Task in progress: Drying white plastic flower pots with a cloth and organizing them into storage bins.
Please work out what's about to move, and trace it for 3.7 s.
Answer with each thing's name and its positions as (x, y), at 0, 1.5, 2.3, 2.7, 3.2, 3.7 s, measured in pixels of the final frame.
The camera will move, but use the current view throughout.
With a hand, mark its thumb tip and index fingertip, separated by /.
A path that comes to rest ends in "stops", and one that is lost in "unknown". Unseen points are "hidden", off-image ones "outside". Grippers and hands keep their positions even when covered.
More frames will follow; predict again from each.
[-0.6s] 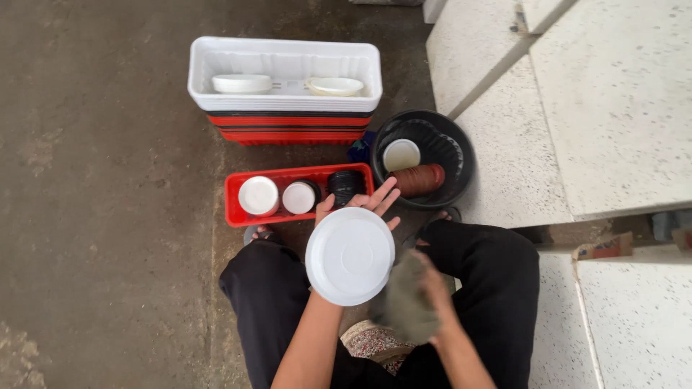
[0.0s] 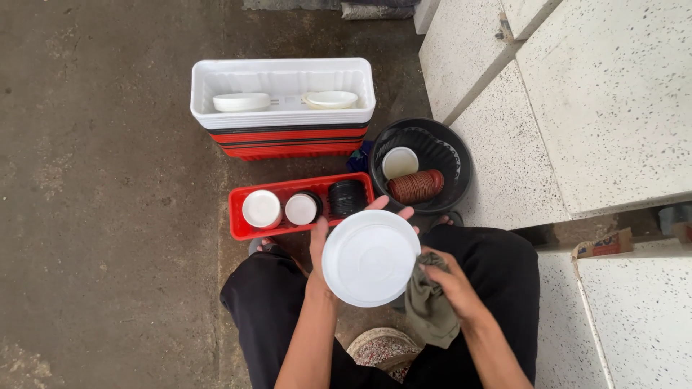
white plastic pot saucer: (371, 258) (370, 223) (378, 223) (377, 225) (372, 231) (370, 229)
gray-green cloth: (430, 303) (395, 224) (401, 231) (401, 233) (393, 245) (391, 239)
left hand: (328, 220)/(387, 199) (369, 267)/(367, 200) (374, 263)/(373, 200) (373, 264)/(375, 199) (368, 268)/(372, 201) (365, 261)/(370, 196)
right hand: (418, 266)/(414, 272) (387, 218)/(382, 210) (388, 231)/(391, 211) (388, 226)/(392, 205) (379, 235)/(372, 229) (378, 242)/(369, 230)

